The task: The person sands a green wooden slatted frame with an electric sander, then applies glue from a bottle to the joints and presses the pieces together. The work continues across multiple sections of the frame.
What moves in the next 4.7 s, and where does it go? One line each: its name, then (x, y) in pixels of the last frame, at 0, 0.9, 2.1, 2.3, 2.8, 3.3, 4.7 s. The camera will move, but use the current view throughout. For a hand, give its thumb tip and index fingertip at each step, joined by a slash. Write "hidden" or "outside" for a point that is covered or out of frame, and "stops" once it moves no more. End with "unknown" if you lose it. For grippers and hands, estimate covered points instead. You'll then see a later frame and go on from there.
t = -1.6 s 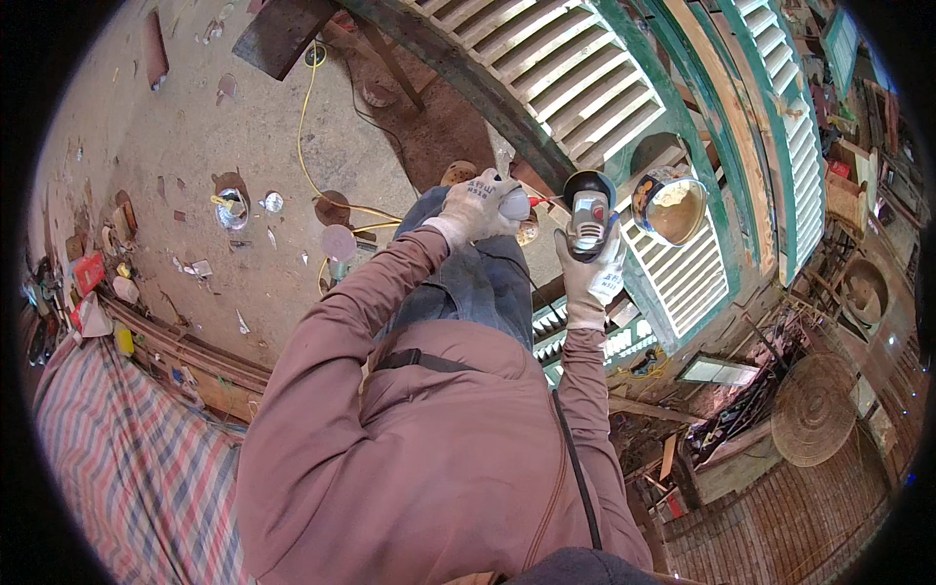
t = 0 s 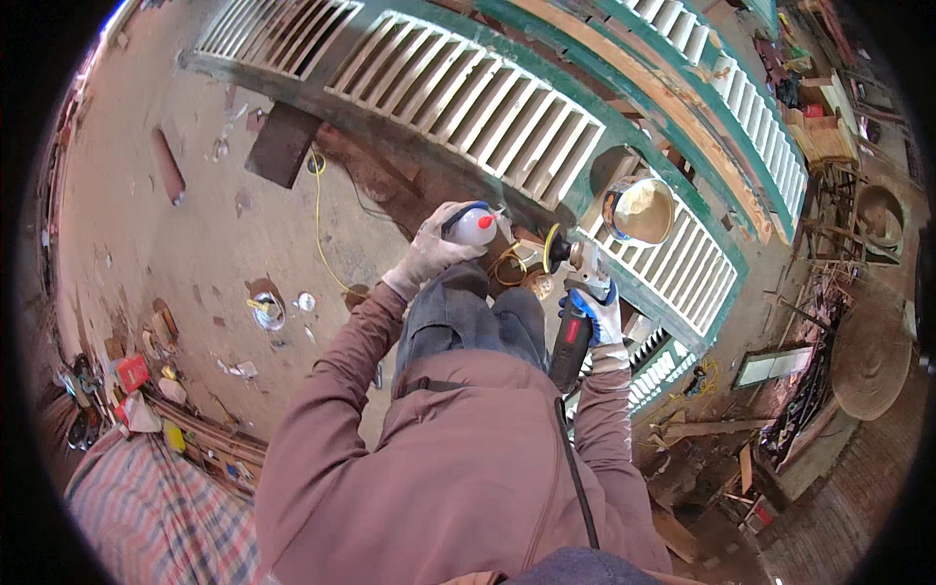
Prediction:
white glue bottle with red nozzle: (474, 227) (435, 232) (550, 217) (565, 220) (571, 227) (638, 287) (716, 269)
electric disc sander: (576, 310) (522, 166) stops
left hand: (483, 252)/(480, 208) (456, 257)/(445, 211) (548, 242)/(558, 196) (564, 244)/(573, 198) (583, 247)/(577, 217) (639, 302)/(643, 270) (642, 207)/(647, 183)
right hand: (575, 288)/(590, 267) (539, 171)/(490, 179) (598, 227)/(629, 216) (649, 237)/(665, 243) (615, 300)/(636, 296) (616, 296)/(651, 273) (709, 267)/(721, 262)

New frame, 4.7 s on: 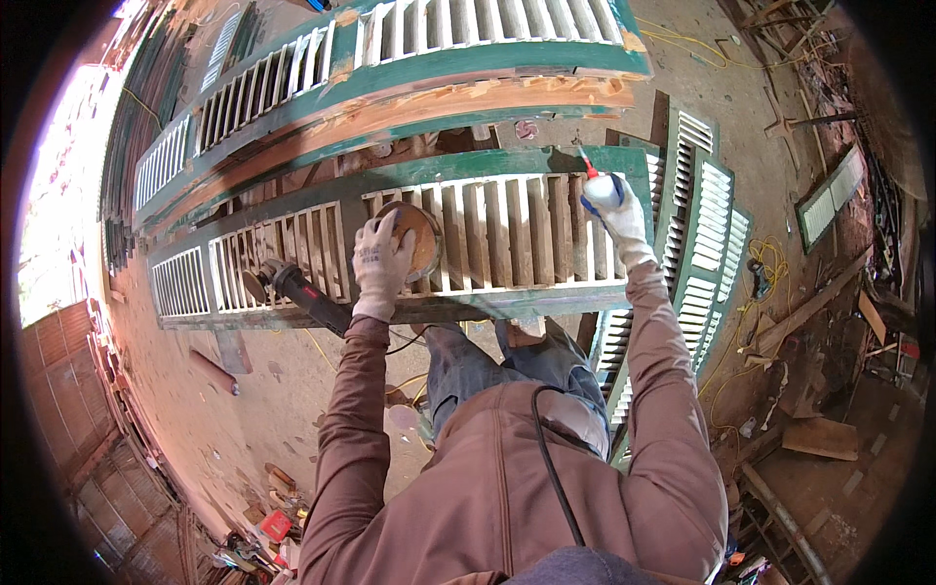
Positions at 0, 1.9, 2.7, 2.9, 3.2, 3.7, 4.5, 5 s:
white glue bottle with red nozzle: (601, 192) (526, 265) (556, 192) (555, 187) (554, 182) (632, 229) (651, 244) (651, 244)
left hand: (412, 234)/(398, 211) (512, 159)/(523, 149) (514, 155)/(536, 147) stops
right hand: (584, 198)/(607, 176) (502, 273)/(544, 254) (546, 204)/(574, 177) (546, 200)/(571, 170) (546, 195)/(571, 167) (610, 231)/(644, 222) (554, 283)/(579, 271) (410, 253)/(415, 245)

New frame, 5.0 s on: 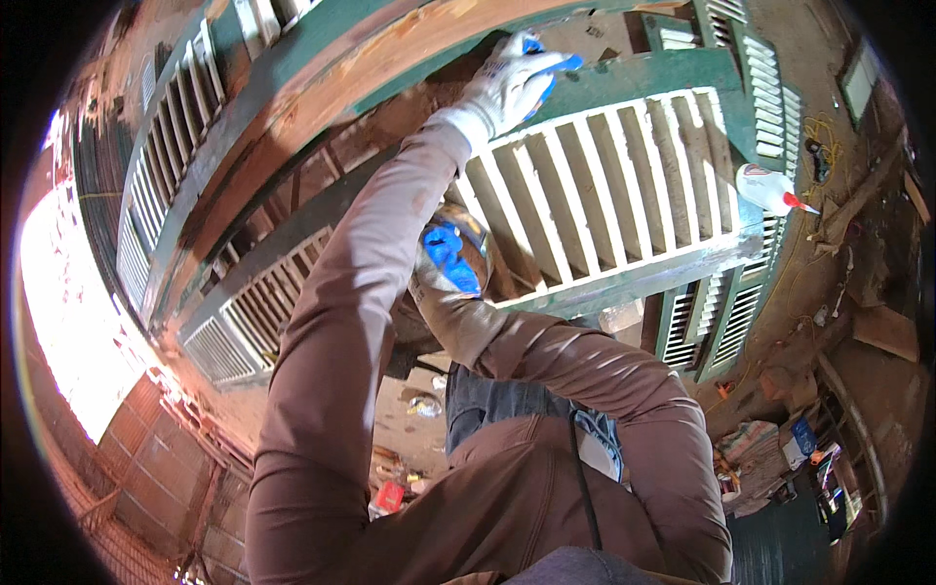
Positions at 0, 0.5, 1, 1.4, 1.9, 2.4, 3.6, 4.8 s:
left hand: (549, 79)/(572, 61) (544, 85)/(571, 66) (537, 87)/(565, 65) (534, 88)/(559, 66) (535, 94)/(559, 67) (537, 91)/(556, 65) (535, 94)/(551, 66) (528, 95)/(551, 66)
right hand: (446, 248)/(448, 236) (455, 274)/(463, 269) (661, 74)/(670, 68) (586, 104)/(613, 63) (572, 110)/(612, 60) (563, 124)/(617, 76) (582, 114)/(601, 68) (600, 109)/(643, 59)

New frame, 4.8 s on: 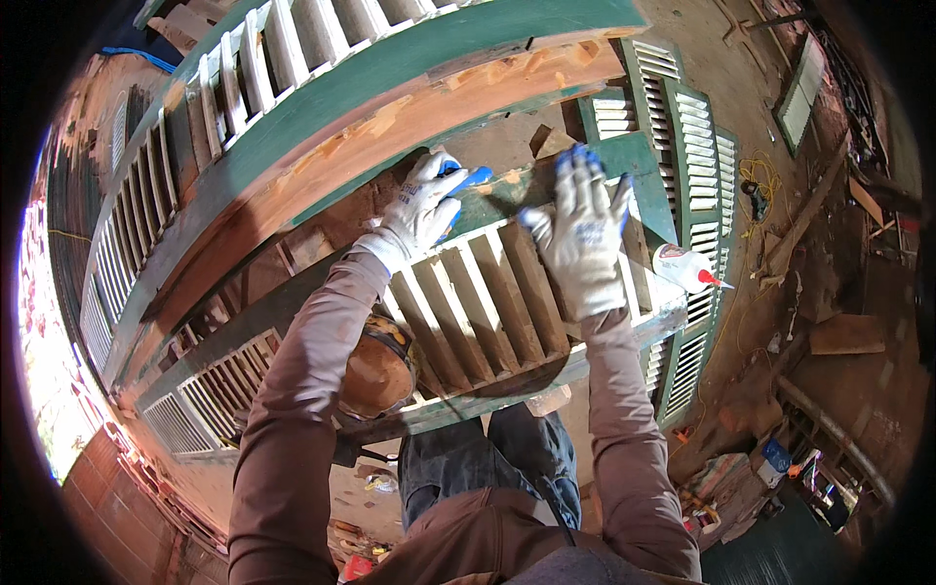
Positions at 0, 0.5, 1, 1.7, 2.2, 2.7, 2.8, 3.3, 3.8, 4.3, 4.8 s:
white glue bottle with red nozzle: (682, 268) (682, 268) (682, 268) (560, 261) (535, 237) (527, 235) (529, 235) (559, 227) (585, 220) (577, 223) (614, 209)
right hand: (514, 214)/(559, 156) (495, 233)/(524, 169) (629, 292)/(685, 297) (536, 274)/(586, 231) (521, 254)/(559, 204) (514, 253)/(546, 203) (516, 252)/(549, 202) (542, 244)/(581, 198) (565, 235)/(605, 192) (559, 235)/(597, 195) (596, 223)/(634, 188)

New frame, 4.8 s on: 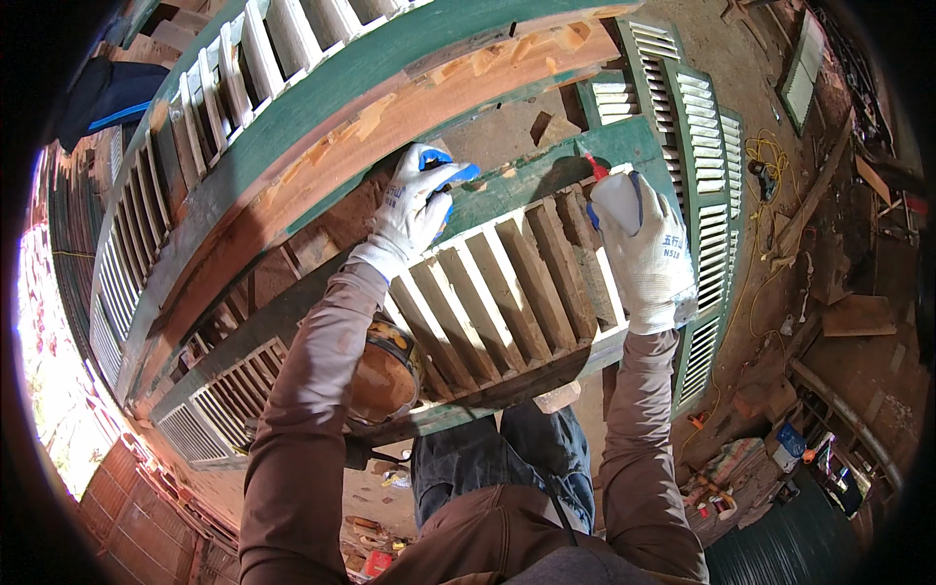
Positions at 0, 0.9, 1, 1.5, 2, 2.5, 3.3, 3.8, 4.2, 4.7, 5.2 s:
white glue bottle with red nozzle: (616, 199) (650, 197) (642, 188) (606, 134) (483, 168) (476, 142) (451, 142) (552, 290) (666, 405) (640, 441) (690, 408)
left hand: (439, 192)/(469, 169) (446, 196)/(471, 170) (446, 194)/(464, 157) (441, 161)/(434, 154) (428, 169)/(420, 144) (433, 161)/(419, 137) (391, 165)/(378, 135) (419, 150)/(399, 146) (362, 319)/(348, 290) (391, 337)/(380, 333) (364, 350)/(355, 347)
right hand: (599, 214)/(637, 175) (627, 202)/(656, 174) (619, 194)/(647, 165) (572, 145)/(612, 110) (465, 192)/(486, 141) (455, 162)/(480, 125) (440, 149)/(456, 128) (523, 299)/(565, 254) (642, 401)/(674, 378) (614, 435)/(650, 412) (667, 403)/(694, 384)

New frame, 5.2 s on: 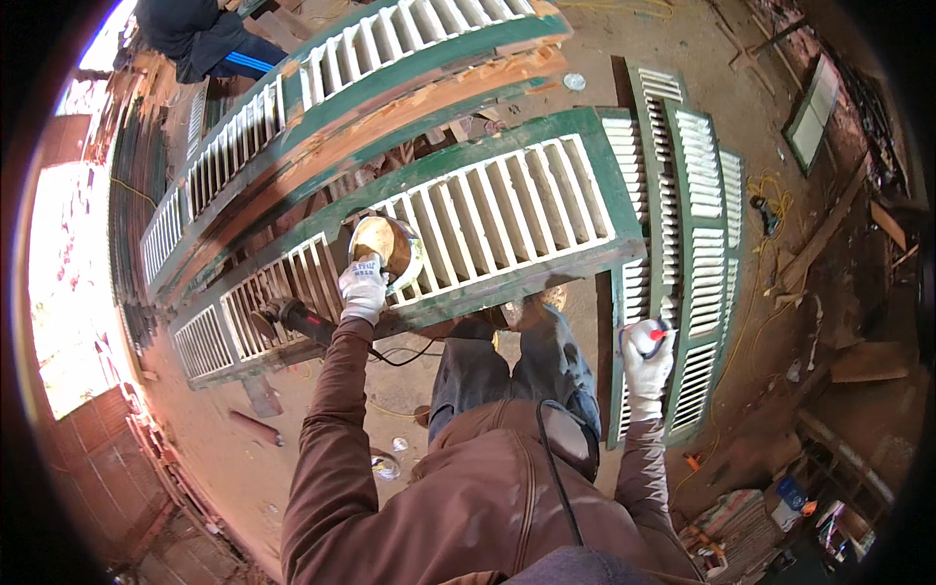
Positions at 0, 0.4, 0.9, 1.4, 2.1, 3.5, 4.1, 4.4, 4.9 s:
white glue bottle with red nozzle: (646, 339) (670, 334) (680, 350) (685, 288) (674, 235) (663, 230) (590, 166) (553, 159) (572, 152)
left hand: (383, 266)/(377, 265) (374, 256)/(361, 256) (442, 225)/(431, 225) (398, 256)/(384, 249) (455, 188)/(450, 183) (565, 176)/(542, 134) (482, 202)/(443, 181) stops
right hand: (625, 334)/(651, 322) (652, 329)/(675, 318) (665, 341)/(687, 333) (665, 280)/(694, 272) (657, 220)/(686, 228) (646, 216)/(676, 225) (577, 178)/(603, 145) (545, 173)/(563, 137) (562, 161)/(584, 134)

